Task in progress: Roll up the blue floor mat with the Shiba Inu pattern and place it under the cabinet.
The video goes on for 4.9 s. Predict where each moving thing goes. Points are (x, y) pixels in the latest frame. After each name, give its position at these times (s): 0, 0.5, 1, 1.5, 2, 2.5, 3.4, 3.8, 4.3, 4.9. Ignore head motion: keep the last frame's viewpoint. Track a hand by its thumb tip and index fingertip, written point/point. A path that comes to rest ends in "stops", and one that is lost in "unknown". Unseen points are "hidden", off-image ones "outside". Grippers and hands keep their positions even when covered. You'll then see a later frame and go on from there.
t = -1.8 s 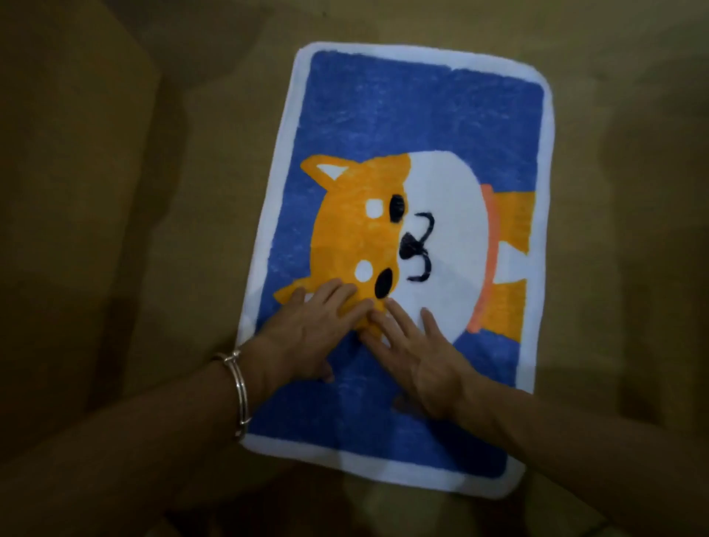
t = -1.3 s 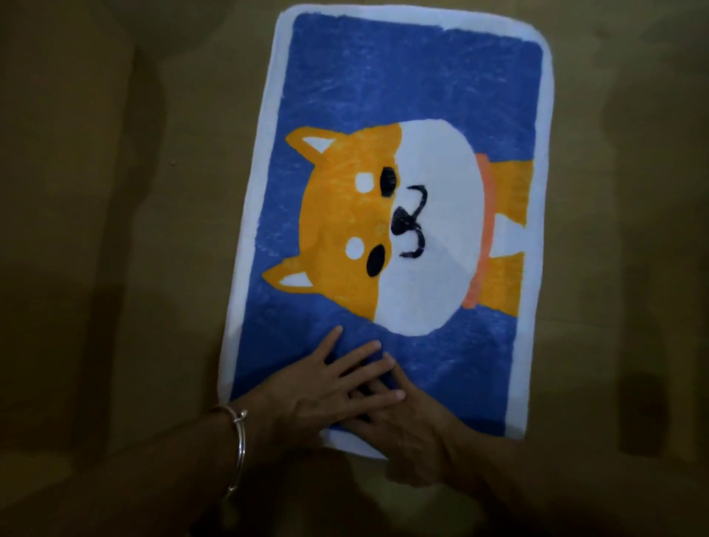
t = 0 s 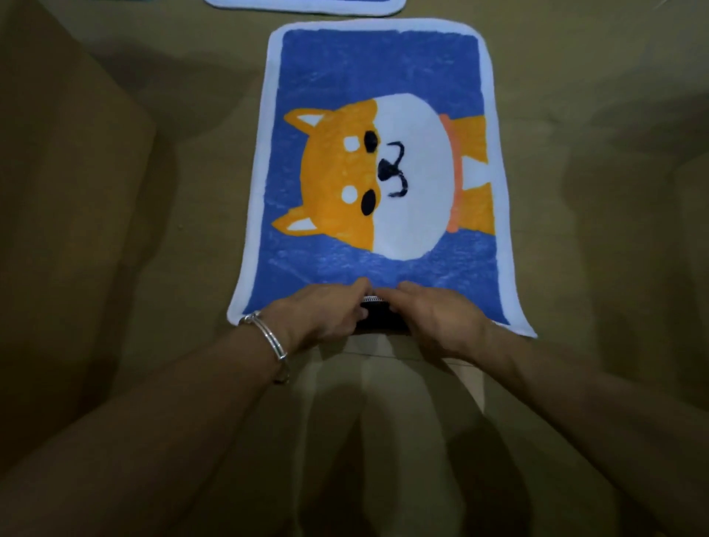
blue Shiba Inu floor mat: (379, 183) (374, 190) (375, 192) (377, 194) (375, 191) (375, 194) (373, 210) (372, 214) (369, 218) (374, 226)
left hand: (368, 305)/(367, 295) (360, 321)/(358, 299) (355, 312)/(357, 292) (356, 320)/(360, 297) (355, 313)/(360, 293) (354, 311)/(365, 289) (361, 320)/(372, 291) (358, 320)/(367, 293) (349, 335)/(361, 298) (359, 329)/(368, 283)
right hand: (394, 313)/(370, 286) (370, 326)/(374, 302) (376, 309)/(380, 298) (389, 318)/(391, 307) (391, 313)/(390, 296) (389, 319)/(389, 300) (385, 319)/(385, 298) (388, 324)/(385, 303) (384, 318)/(380, 289) (382, 334)/(377, 304)

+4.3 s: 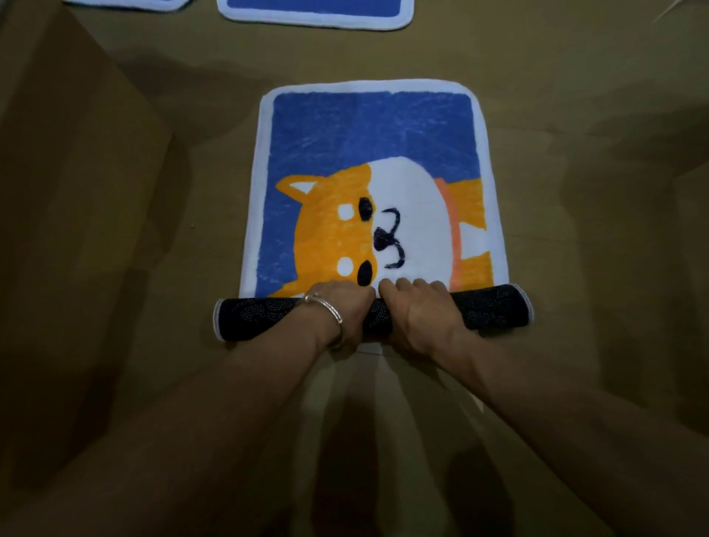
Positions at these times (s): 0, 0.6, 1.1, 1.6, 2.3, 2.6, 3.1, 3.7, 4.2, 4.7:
blue Shiba Inu floor mat: (373, 221) (378, 228) (377, 229) (375, 233) (376, 236) (375, 238) (375, 244) (370, 252) (372, 262) (373, 276)
left hand: (352, 334)/(364, 298) (361, 328)/(371, 284) (362, 329)/(372, 285) (366, 332)/(372, 288) (359, 335)/(370, 303) (366, 330)/(377, 280) (368, 322)/(369, 276) (365, 325)/(370, 286) (366, 324)/(371, 292) (365, 325)/(364, 292)
right hand: (386, 318)/(383, 290) (384, 334)/(379, 305) (384, 332)/(383, 299) (384, 328)/(385, 293) (392, 333)/(389, 288) (387, 324)/(388, 283) (380, 323)/(381, 282) (393, 317)/(385, 270) (384, 313)/(378, 265) (384, 315)/(378, 264)

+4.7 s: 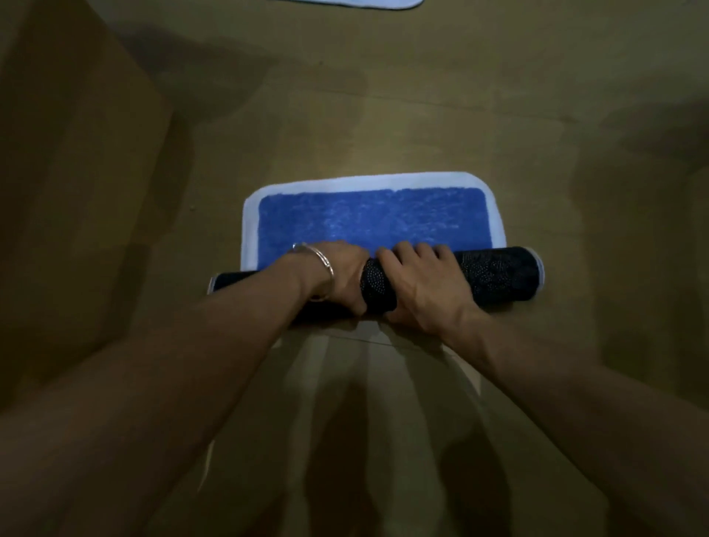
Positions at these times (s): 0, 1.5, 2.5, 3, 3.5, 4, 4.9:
blue Shiba Inu floor mat: (374, 264) (376, 308) (372, 284) (382, 41) hidden hidden hidden
left hand: (365, 313)/(365, 280) (369, 344)/(372, 289) (358, 320)/(359, 264) (371, 99)/outside unknown
right hand: (384, 304)/(380, 252) (371, 337)/(376, 298) (364, 316)/(375, 268) (378, 106)/(419, 28) unknown

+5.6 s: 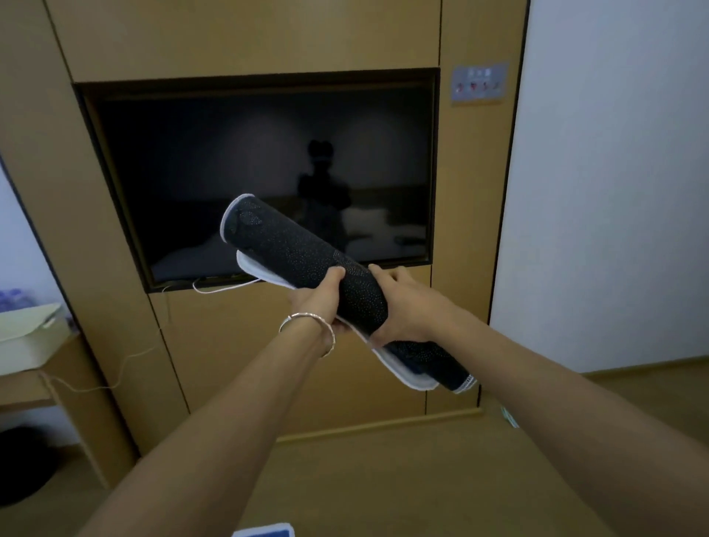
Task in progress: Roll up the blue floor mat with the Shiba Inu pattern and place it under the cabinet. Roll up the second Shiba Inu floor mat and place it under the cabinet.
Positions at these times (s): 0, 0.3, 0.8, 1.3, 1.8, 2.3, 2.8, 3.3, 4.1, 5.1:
blue Shiba Inu floor mat: (349, 296) (387, 278) (384, 248) (397, 260) (454, 312) (450, 387) (444, 425) (443, 425) (456, 340) hidden
left hand: (348, 268)/(332, 284) (379, 266)/(368, 286) (376, 237)/(366, 258) (390, 257)/(383, 273) (447, 308)/(444, 318) (445, 380)/(439, 385) (435, 426)/(433, 431) (434, 427)/(437, 436) (449, 320)/(445, 326) (431, 191)/(421, 194)
right hand: (367, 344)/(366, 262) (403, 315)/(393, 257) (406, 271)/(395, 241) (420, 277)/(407, 255) (476, 321)/(459, 303) (472, 394)/(458, 377) (461, 426)/(447, 417) (462, 431)/(447, 419) (463, 320)/(459, 319) (437, 204)/(431, 207)

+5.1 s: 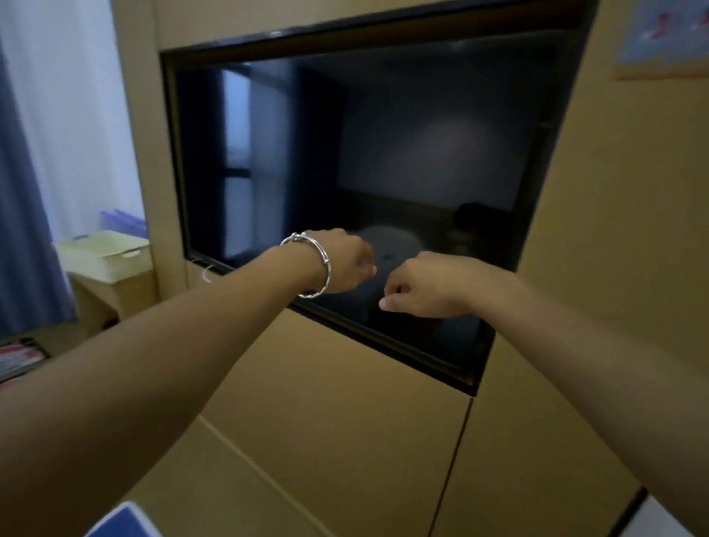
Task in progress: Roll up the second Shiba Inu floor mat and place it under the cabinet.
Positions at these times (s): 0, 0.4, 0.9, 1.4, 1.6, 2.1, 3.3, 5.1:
blue Shiba Inu floor mat: (124, 524) (124, 524) (124, 524) (124, 524) (124, 524) (124, 524) (124, 524) outside
left hand: (379, 264)/(373, 262) (49, 250)/(61, 251) outside outside outside outside outside unknown
right hand: (373, 300)/(382, 300) (57, 267)/(90, 269) outside outside outside outside outside outside

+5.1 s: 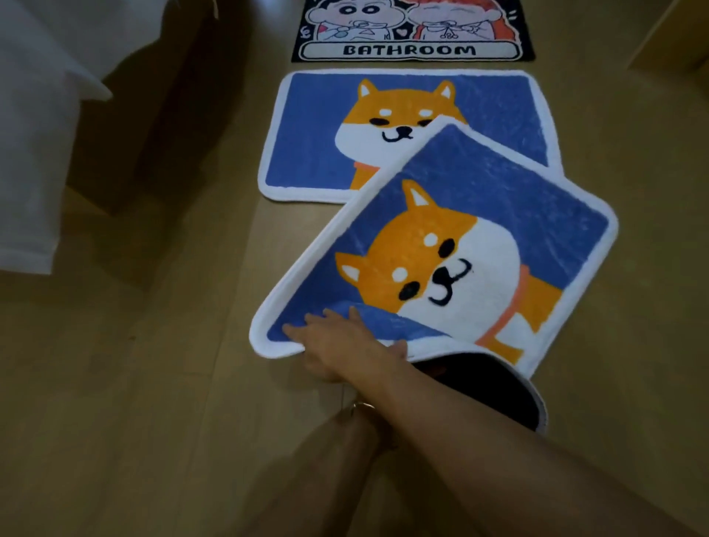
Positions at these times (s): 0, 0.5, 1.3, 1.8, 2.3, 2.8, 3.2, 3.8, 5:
blue Shiba Inu floor mat: (441, 277) (423, 283) (422, 292) (416, 282) (414, 274) (413, 273) (414, 275) (412, 271) (411, 280)
right hand: (309, 351)/(286, 317) (339, 453)/(315, 414) (409, 432)/(410, 420) (402, 397)/(412, 407) (414, 356)/(419, 344) (422, 414)/(422, 393) (413, 399)/(421, 395) (423, 394)/(417, 385) (434, 387)/(425, 371)

